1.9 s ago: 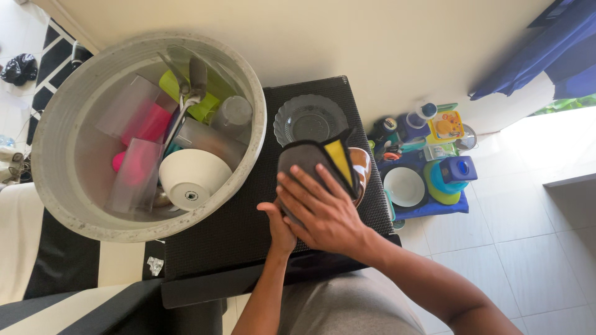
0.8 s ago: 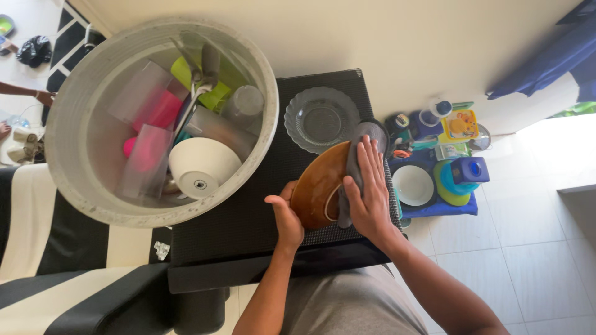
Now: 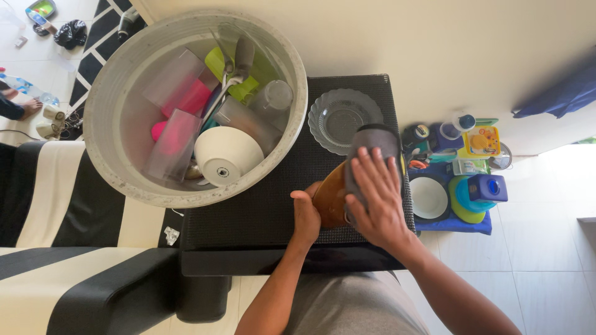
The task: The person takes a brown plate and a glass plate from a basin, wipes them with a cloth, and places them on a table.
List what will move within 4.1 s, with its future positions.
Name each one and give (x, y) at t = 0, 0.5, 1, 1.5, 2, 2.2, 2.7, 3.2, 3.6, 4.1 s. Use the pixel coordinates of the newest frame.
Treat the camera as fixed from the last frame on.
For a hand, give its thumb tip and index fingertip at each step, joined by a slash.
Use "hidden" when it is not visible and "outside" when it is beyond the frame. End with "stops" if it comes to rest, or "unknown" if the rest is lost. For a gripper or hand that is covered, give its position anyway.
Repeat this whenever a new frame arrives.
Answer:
brown ceramic plate: (339, 195) (356, 190) (355, 198) (329, 196) (327, 193) (340, 184) (338, 184) (369, 174) (345, 186) (350, 185)
gray and yellow cloth: (374, 163) (392, 192) (382, 191) (367, 158) (366, 161) (382, 172) (380, 163) (350, 160) (383, 179) (394, 186)
left hand: (296, 193)/(336, 188) (298, 195)/(335, 196) (312, 191)/(344, 190) (292, 188)/(330, 183) (284, 186)/(326, 180) (284, 185)/(323, 178) (282, 186)/(321, 182) (278, 184)/(316, 192) (279, 193)/(319, 185) (278, 193)/(316, 190)
right hand: (349, 194)/(357, 158) (410, 156)/(397, 154) (367, 166)/(378, 159) (331, 193)/(336, 158) (337, 200)/(340, 166) (370, 182)/(381, 151) (361, 182)/(373, 152) (319, 206)/(316, 177) (393, 174)/(400, 147) (394, 158)/(389, 147)

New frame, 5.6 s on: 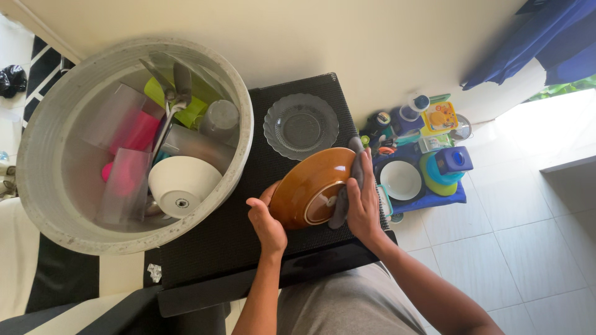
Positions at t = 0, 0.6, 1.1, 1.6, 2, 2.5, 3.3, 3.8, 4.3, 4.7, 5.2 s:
brown ceramic plate: (314, 188) (302, 195) (303, 192) (332, 209) (343, 201) (329, 197) (336, 197) (336, 177) (337, 176) (344, 195) (313, 195)
gray and yellow cloth: (350, 182) (321, 165) (336, 159) (369, 198) (385, 182) (369, 175) (369, 167) (381, 170) (388, 168) (371, 157) (348, 159)
left hand: (248, 200)/(287, 182) (252, 202)/(286, 184) (259, 199)/(287, 185) (277, 203)/(300, 201) (300, 197)/(299, 179) (299, 204)/(280, 175) (294, 192)/(294, 172) (291, 196)/(283, 178) (301, 204)/(290, 183) (292, 199)/(291, 176) (262, 200)/(262, 178)
right hand: (353, 179)/(365, 151) (291, 219)/(292, 182) (328, 179)/(331, 146) (392, 155)/(378, 176) (438, 158)/(408, 187) (386, 161)/(369, 148) (371, 160)/(367, 143) (390, 169)/(385, 153) (394, 169)/(397, 148) (373, 156)/(364, 131) (351, 160)/(343, 135)

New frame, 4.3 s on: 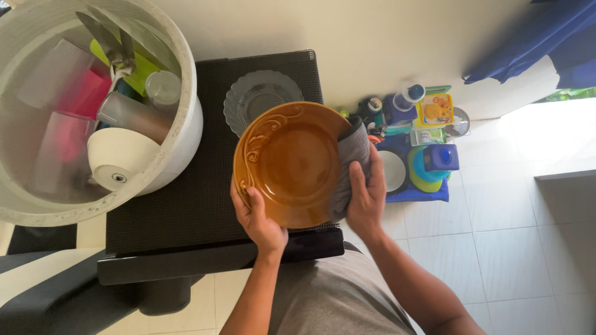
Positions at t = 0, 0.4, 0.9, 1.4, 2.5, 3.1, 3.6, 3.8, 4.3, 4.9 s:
brown ceramic plate: (293, 165) (292, 186) (260, 183) (259, 166) (276, 192) (259, 159) (263, 183) (268, 206) (260, 190) (247, 158)
gray and yellow cloth: (350, 162) (326, 149) (301, 149) (315, 169) (303, 155) (313, 172) (298, 148) (277, 164) (294, 154) (306, 157)
left hand: (249, 190)/(243, 167) (237, 184)/(243, 159) (206, 181)/(212, 158) (207, 186)/(206, 163) (217, 172)/(247, 162) (185, 164)/(219, 145) (202, 160)/(234, 149) (226, 170)/(255, 162) (201, 169)/(232, 157) (173, 170)/(201, 145)
right hand: (355, 164)/(364, 142) (327, 148)/(323, 120) (302, 150)/(300, 121) (316, 175)/(329, 152) (306, 158)/(302, 129) (315, 180)/(327, 155) (297, 152)/(295, 123) (277, 170)/(268, 142) (295, 159)/(292, 131) (309, 160)/(317, 133)

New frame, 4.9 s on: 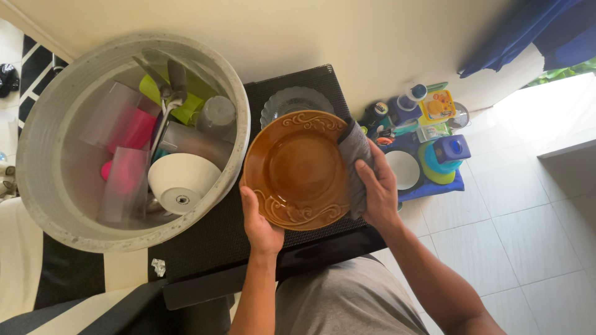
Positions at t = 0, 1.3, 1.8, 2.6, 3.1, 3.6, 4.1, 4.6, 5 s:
brown ceramic plate: (303, 169) (309, 168) (302, 159) (328, 195) (330, 197) (310, 169) (301, 179) (315, 196) (347, 211)
gray and yellow cloth: (355, 162) (355, 147) (349, 174) (350, 154) (350, 156) (357, 165) (356, 212) (346, 202) (338, 195)
left hand: (242, 188)/(257, 163) (247, 182)/(267, 161) (242, 188)/(252, 163) (274, 181)/(292, 168) (277, 181)/(295, 167) (253, 184)/(267, 165) (248, 213)/(253, 188) (261, 226)/(270, 200) (288, 230)/(301, 203)
right hand: (361, 163)/(360, 139) (361, 149)/(360, 123) (347, 179)/(363, 155) (348, 159)/(343, 135) (351, 161)/(343, 138) (358, 174)/(361, 149) (358, 181)/(339, 170) (365, 173)/(360, 156) (405, 219)/(401, 179)

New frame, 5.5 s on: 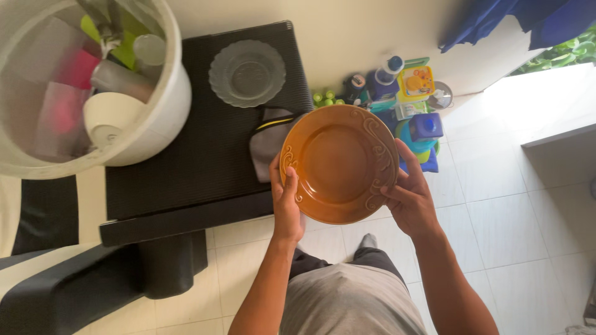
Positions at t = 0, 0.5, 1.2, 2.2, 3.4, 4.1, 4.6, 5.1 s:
brown ceramic plate: (339, 164) (447, 143) (437, 156) (366, 165) (361, 157) (374, 152) stops
left hand: (288, 169)/(287, 150) (421, 179)/(394, 146) (415, 172)/(399, 150) (355, 181)/(348, 175) (356, 174)/(343, 170) (408, 160)/(393, 151) (403, 164)/(382, 147) (332, 188)/(311, 165)
right hand: (385, 188)/(397, 141) (498, 168)/(503, 125) (472, 168)/(469, 156) (386, 169)/(385, 163) (379, 165)/(382, 161) (428, 154)/(425, 144) (456, 137)/(453, 119) (398, 158)/(397, 137)

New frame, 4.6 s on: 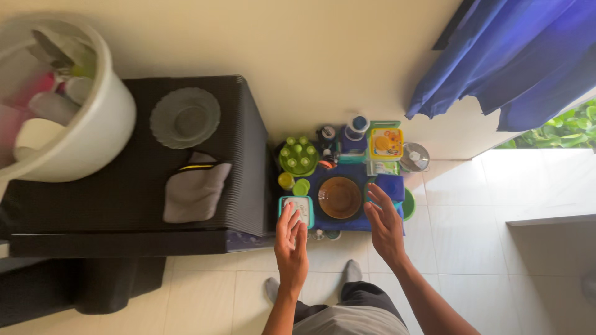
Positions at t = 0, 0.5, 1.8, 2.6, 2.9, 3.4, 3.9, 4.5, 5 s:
gray and yellow cloth: (195, 190) (195, 190) (196, 183) (236, 181) (228, 181) (182, 172) (175, 185) (212, 187) (205, 182)
left hand: (303, 225)/(289, 205) (210, 242)/(198, 216) (171, 207)/(158, 174) (201, 198)/(194, 189) (175, 184)/(175, 177) (108, 179)/(102, 159) (91, 177)/(88, 165) (163, 193)/(148, 171) (148, 175)/(137, 155)
right hand: (368, 205)/(371, 185) (289, 221)/(297, 198) (170, 233)/(170, 204) (250, 178)/(256, 177) (259, 177)/(268, 164) (237, 164)/(240, 156) (229, 169)/(231, 163) (250, 186)/(263, 175) (242, 186)/(250, 179)

